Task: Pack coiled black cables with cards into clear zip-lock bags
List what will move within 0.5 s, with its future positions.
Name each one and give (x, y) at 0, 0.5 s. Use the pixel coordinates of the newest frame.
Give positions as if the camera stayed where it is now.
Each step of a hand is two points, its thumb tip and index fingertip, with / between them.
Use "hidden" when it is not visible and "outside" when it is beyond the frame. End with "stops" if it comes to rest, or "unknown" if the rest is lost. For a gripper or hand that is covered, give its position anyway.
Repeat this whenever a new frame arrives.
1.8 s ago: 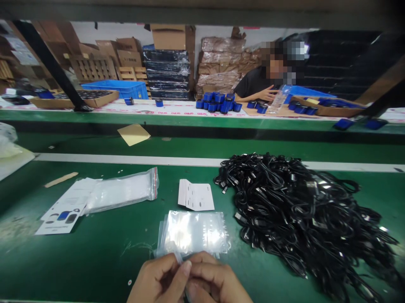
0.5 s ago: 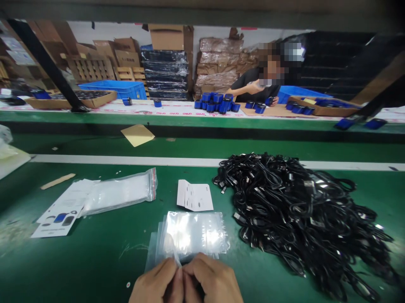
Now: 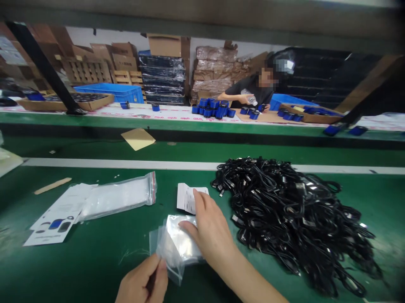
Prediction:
clear zip-lock bag: (167, 250) (160, 241)
folded white instruction card: (191, 198) (190, 227)
right hand: (188, 222)/(192, 195) (209, 236)/(197, 236)

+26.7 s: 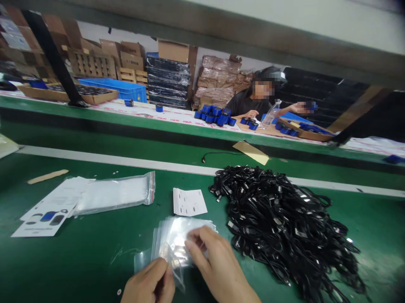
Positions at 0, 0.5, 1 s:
folded white instruction card: (190, 202) (187, 202) (173, 274)
right hand: (190, 241)/(185, 242) (184, 215)/(179, 200) (193, 297)/(183, 299)

